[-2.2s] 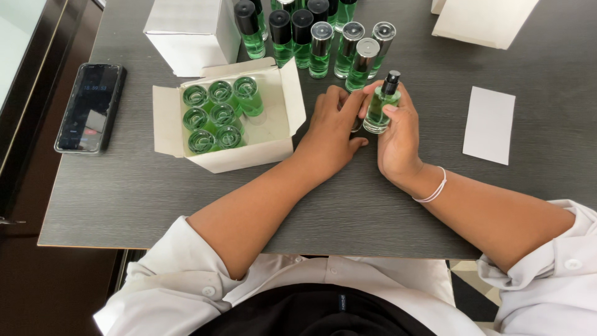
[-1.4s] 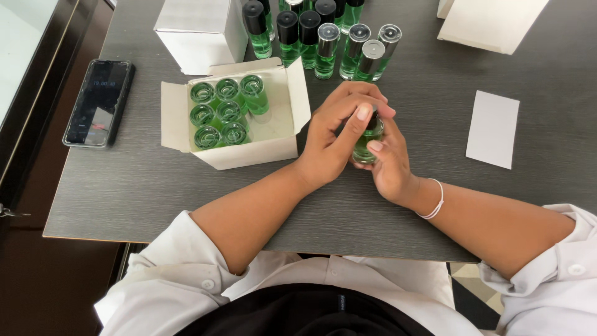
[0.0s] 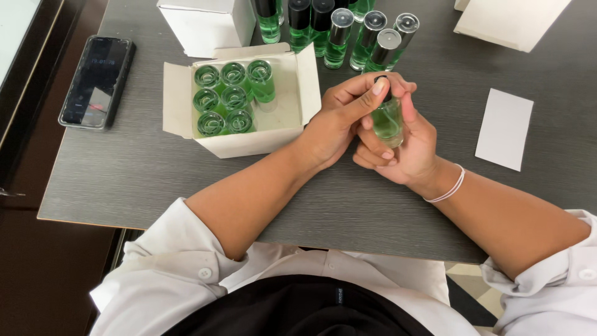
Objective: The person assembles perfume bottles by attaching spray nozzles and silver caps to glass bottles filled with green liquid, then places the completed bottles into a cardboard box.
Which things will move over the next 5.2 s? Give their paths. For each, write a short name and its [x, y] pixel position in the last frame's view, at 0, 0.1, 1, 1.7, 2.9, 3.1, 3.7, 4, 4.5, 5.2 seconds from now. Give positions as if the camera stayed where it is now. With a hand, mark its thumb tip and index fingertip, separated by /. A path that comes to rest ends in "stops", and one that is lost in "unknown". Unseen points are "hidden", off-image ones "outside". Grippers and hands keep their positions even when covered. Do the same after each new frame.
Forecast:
green perfume bottle with black spray nozzle: [387, 119] [387, 118] [382, 109] [391, 115] [380, 108] [382, 112] [390, 126] [380, 115] [381, 111] [386, 114]
left hand: [387, 77]/[402, 87] [386, 81]/[402, 90] [393, 84]/[395, 84] [409, 98]/[417, 92] [401, 81]/[410, 76] [397, 77]/[412, 77] [399, 92]/[414, 92] [385, 88]/[401, 82] [386, 80]/[403, 79] [382, 72]/[403, 90]
right hand: [410, 92]/[365, 123] [410, 93]/[365, 122] [356, 119]/[366, 110] [357, 138]/[369, 141] [385, 107]/[365, 105] [397, 102]/[362, 108] [418, 101]/[373, 148] [401, 101]/[355, 129] [394, 103]/[367, 104] [408, 96]/[359, 114]

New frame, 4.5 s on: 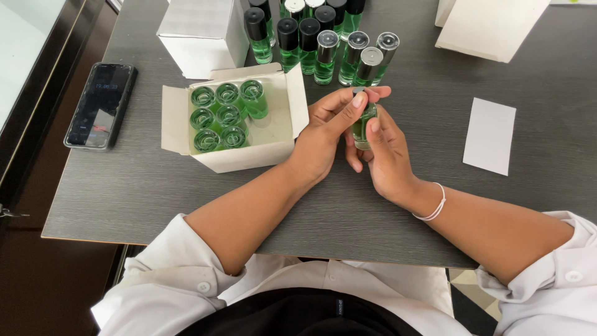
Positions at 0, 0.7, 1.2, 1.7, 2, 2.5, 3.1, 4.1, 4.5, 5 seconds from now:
green perfume bottle with black spray nozzle: [364, 123] [367, 126] [356, 127] [367, 127] [374, 133] [377, 131] [363, 121] [376, 131] [373, 131] [379, 128]
left hand: [364, 95]/[381, 93] [358, 89]/[379, 104] [370, 98]/[372, 105] [373, 98]/[382, 100] [379, 106]/[388, 104] [383, 107]/[391, 102] [382, 109]/[386, 99] [392, 121]/[398, 114] [391, 135]/[402, 115] [380, 126]/[395, 108]
right hand: [375, 116]/[352, 117] [389, 108]/[345, 127] [373, 119]/[351, 110] [385, 109]/[350, 119] [389, 101]/[359, 136] [390, 104]/[363, 130] [369, 117]/[361, 105] [351, 147]/[360, 149] [350, 137]/[349, 138] [358, 137]/[354, 121]

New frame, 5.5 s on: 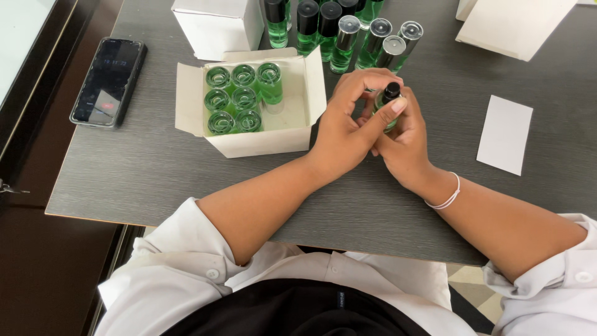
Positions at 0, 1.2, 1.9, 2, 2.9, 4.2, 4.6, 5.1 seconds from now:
green perfume bottle with black spray nozzle: [386, 109] [403, 154] [397, 126] [397, 126] [396, 129] [404, 120] [393, 123] [400, 138]
left hand: [399, 103]/[399, 84] [424, 154]/[423, 131] [416, 126]/[406, 109] [419, 127]/[411, 109] [400, 112]/[420, 106] [409, 107]/[430, 103] [400, 108]/[416, 114] [410, 122]/[432, 118]
right hand: [361, 115]/[373, 96] [409, 160]/[384, 166] [363, 125]/[368, 126] [361, 128]/[367, 128] [370, 159]/[371, 149] [369, 111]/[380, 127] [361, 148]/[374, 147] [390, 173]/[400, 167]

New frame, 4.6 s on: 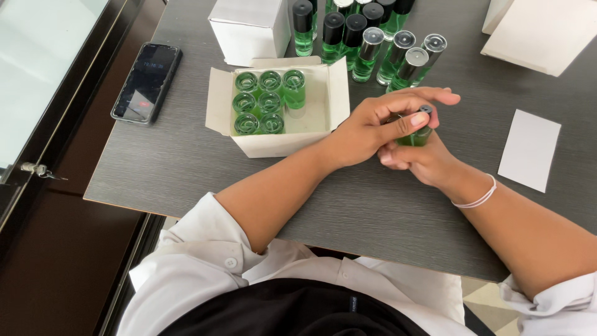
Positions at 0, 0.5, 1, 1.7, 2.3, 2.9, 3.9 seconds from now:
green perfume bottle with black spray nozzle: [415, 132] [422, 146] [417, 117] [418, 129] [420, 155] [424, 138] [416, 137]
left hand: [423, 117]/[439, 124] [432, 131]/[454, 128] [424, 108]/[439, 96] [436, 125]/[436, 114] [436, 153]/[445, 148] [427, 127]/[440, 127] [429, 130]/[407, 126]
right hand: [381, 155]/[394, 155] [410, 180]/[420, 175] [394, 132]/[388, 130] [386, 131]/[398, 142] [400, 166]/[393, 155] [425, 145]/[406, 146] [397, 164]/[400, 149]

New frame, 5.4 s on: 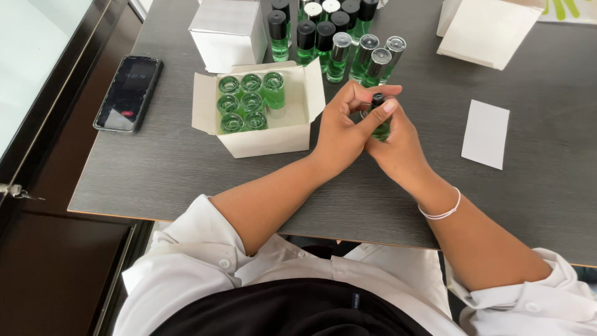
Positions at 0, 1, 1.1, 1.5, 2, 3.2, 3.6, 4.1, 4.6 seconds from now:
green perfume bottle with black spray nozzle: [379, 121] [395, 141] [396, 146] [449, 102] [417, 100] [399, 109] [390, 116] [390, 116] [396, 114]
silver cap: [366, 113] [366, 113] [366, 113] [366, 113] [366, 113] [386, 92] [385, 100] [389, 99] [400, 101]
left hand: [396, 102]/[382, 105] [410, 129]/[404, 130] [412, 135]/[406, 136] [380, 85]/[400, 90] [376, 138]/[389, 101] [390, 106]/[388, 83] [394, 109]/[397, 88] [396, 110]/[397, 95] [402, 115]/[413, 90]
right hand: [359, 125]/[368, 109] [381, 174]/[380, 159] [387, 178]/[384, 164] [420, 132]/[430, 120] [390, 112]/[403, 108] [379, 122]/[383, 113] [373, 126]/[382, 123] [374, 122]/[379, 114] [376, 114]/[388, 114]

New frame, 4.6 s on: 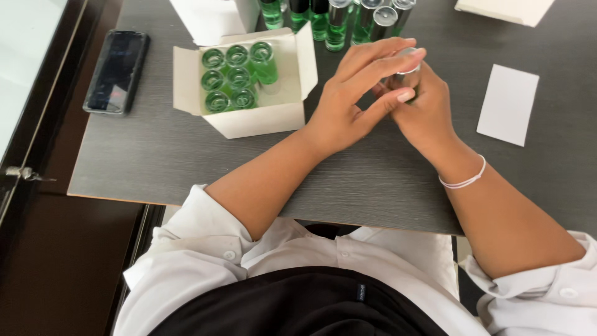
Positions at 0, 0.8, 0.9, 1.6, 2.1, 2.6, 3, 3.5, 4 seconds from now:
green perfume bottle with black spray nozzle: [403, 86] [435, 68] [430, 70] [233, 7] [261, 77] stops
silver cap: [407, 70] [480, 58] [475, 59] [280, 4] hidden hidden hidden hidden hidden
green perfume bottle with silver cap: [381, 26] [381, 26] [381, 26] [381, 26] [381, 26] [381, 26] [381, 26] [381, 26] [385, 41]
left hand: [404, 88]/[416, 58] [397, 67]/[415, 53] [398, 75]/[415, 58] [195, 15]/outside [263, 87]/[265, 52] [268, 81]/[261, 68] [302, 68]/[296, 54] [391, 56]/[393, 9] [390, 56]/[389, 32]
right hand: [379, 87]/[392, 87] [453, 82]/[442, 22] [449, 84]/[431, 26] [392, 98]/[380, 43] [399, 87]/[377, 48] [403, 85]/[379, 46] [417, 69]/[390, 40] [469, 33]/[418, 33] [407, 53]/[393, 56]

